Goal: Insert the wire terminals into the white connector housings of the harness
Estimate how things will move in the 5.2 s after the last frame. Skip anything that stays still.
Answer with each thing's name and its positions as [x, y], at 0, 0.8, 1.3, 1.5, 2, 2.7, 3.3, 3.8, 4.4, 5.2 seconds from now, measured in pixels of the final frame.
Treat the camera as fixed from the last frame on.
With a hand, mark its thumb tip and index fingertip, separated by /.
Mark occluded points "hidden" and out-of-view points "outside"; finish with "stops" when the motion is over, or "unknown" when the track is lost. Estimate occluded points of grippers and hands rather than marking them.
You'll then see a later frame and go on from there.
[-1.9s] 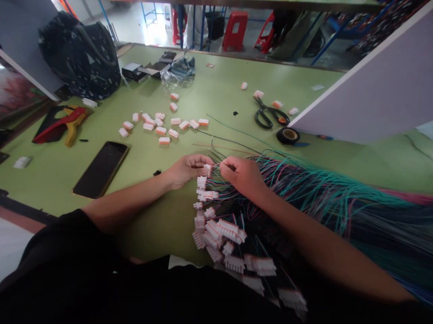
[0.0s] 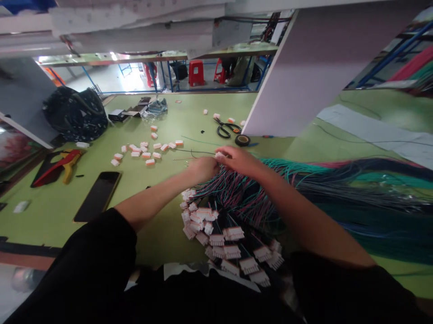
black electrical tape roll: [242, 140] [241, 141] [240, 148] [229, 158] [223, 168] [233, 165] [224, 163] [224, 165] [224, 168] [207, 158]
right hand: [219, 155]/[217, 155] [244, 144]/[240, 143] [244, 148]/[238, 140] [237, 157]/[228, 148] [227, 170]/[217, 166] [227, 164]/[226, 166] [225, 161]/[226, 165] [218, 165]/[216, 167] [223, 166]/[219, 160] [218, 165]/[211, 160]

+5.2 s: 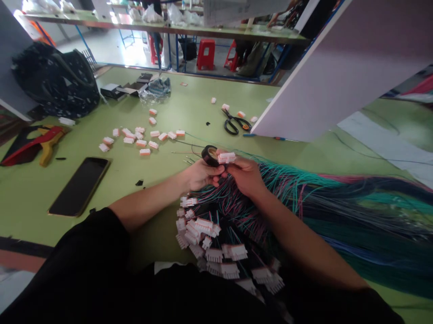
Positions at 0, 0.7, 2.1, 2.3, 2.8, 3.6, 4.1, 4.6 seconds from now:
black electrical tape roll: [210, 156] [225, 169] [215, 177] [205, 182] [243, 164] [248, 157] [245, 158] [243, 160]
left hand: [225, 169]/[224, 168] [222, 166]/[223, 165] [201, 162]/[205, 159] [181, 154]/[190, 150] [222, 174]/[224, 173] [228, 176]/[231, 176] [225, 174]/[227, 172] [225, 175]/[228, 173]
right hand: [223, 166]/[216, 160] [226, 166]/[224, 152] [208, 179]/[204, 176] [201, 184]/[194, 180] [228, 168]/[226, 161] [238, 161]/[240, 157] [236, 161]/[239, 158] [234, 162]/[237, 160]

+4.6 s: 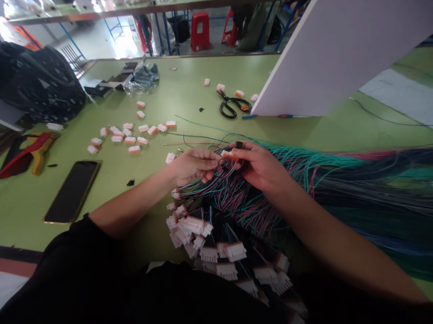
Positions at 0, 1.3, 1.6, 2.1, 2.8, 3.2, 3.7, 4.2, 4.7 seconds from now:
black electrical tape roll: [238, 147] [245, 143] [244, 143] [240, 151] [237, 145] [223, 161] [227, 158] [229, 161] [205, 147]
left hand: [219, 165]/[221, 164] [224, 167]/[221, 172] [222, 165]/[221, 162] [217, 163]/[216, 164] [217, 163]/[214, 164] [214, 161]/[211, 160] [214, 169]/[215, 165] [213, 158]/[213, 159] [224, 163]/[221, 161]
right hand: [228, 150]/[231, 147] [233, 141]/[242, 134] [231, 140]/[245, 137] [234, 143]/[242, 137] [228, 139]/[239, 136] [220, 162]/[207, 159] [221, 161]/[215, 132] [221, 162]/[214, 155] [220, 158]/[210, 154]

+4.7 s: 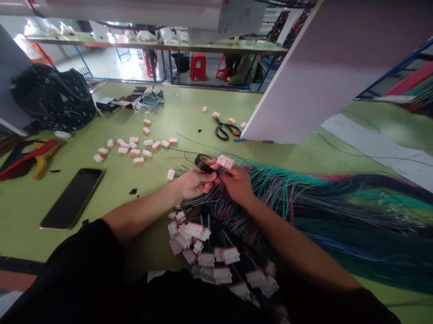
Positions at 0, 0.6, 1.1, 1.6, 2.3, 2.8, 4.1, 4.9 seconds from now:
black electrical tape roll: [204, 163] hidden hidden hidden [253, 156] stops
multicolored wire harness with white connectors: [239, 209] [239, 209] [236, 204] [231, 206] [227, 200] [224, 204] [227, 206] [228, 206]
left hand: [219, 177]/[217, 175] [215, 175]/[218, 170] [209, 166]/[207, 172] [199, 160]/[202, 162] [179, 172]/[180, 177] [189, 165]/[187, 173] [189, 167]/[186, 174] [188, 155]/[193, 164]

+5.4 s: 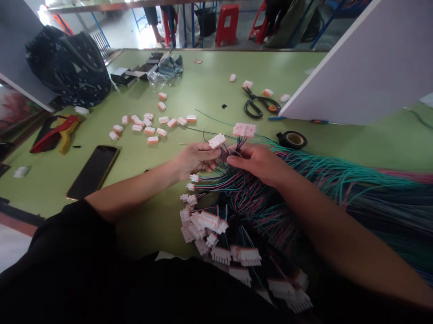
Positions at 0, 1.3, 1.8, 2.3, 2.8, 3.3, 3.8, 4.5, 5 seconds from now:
black electrical tape roll: [294, 140] [294, 140] [294, 140] [294, 140] [294, 140] [287, 138] [254, 151] [254, 154] [255, 156]
multicolored wire harness with white connectors: [260, 200] [270, 195] [267, 194] [269, 196] [271, 196] [277, 194] [271, 196] [273, 199] [275, 199]
left hand: [220, 153]/[219, 157] [247, 149]/[249, 156] [243, 163]/[243, 155] [241, 154]/[234, 159] [235, 159]/[234, 153] [234, 159]/[232, 152] [230, 157]/[226, 150] [234, 156]/[233, 155] [236, 154]/[234, 156]
right hand: [224, 159]/[222, 160] [246, 138]/[243, 139] [244, 138]/[254, 143] [243, 140]/[252, 143] [252, 140]/[252, 142] [289, 147]/[280, 137] [258, 159]/[249, 149] [250, 161]/[239, 159] [252, 159]/[240, 160]

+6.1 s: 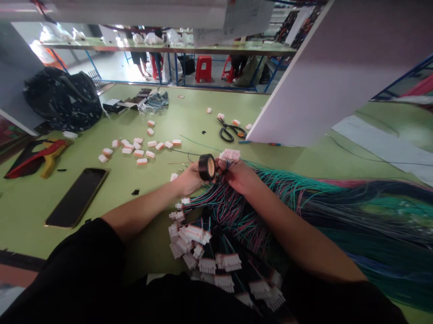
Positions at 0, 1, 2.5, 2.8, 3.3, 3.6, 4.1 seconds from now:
black electrical tape roll: [207, 167] [220, 178] [202, 173] [211, 176] [213, 172] [214, 169] [213, 169]
left hand: [219, 178]/[218, 170] [211, 167]/[211, 170] [208, 165]/[208, 165] [196, 170]/[190, 175] [196, 175]/[201, 174] stops
right hand: [215, 161]/[217, 164] [228, 165]/[235, 167] [201, 191]/[190, 183] [204, 182]/[195, 175] [206, 180]/[199, 169] [206, 176]/[200, 166] [205, 178]/[202, 164]

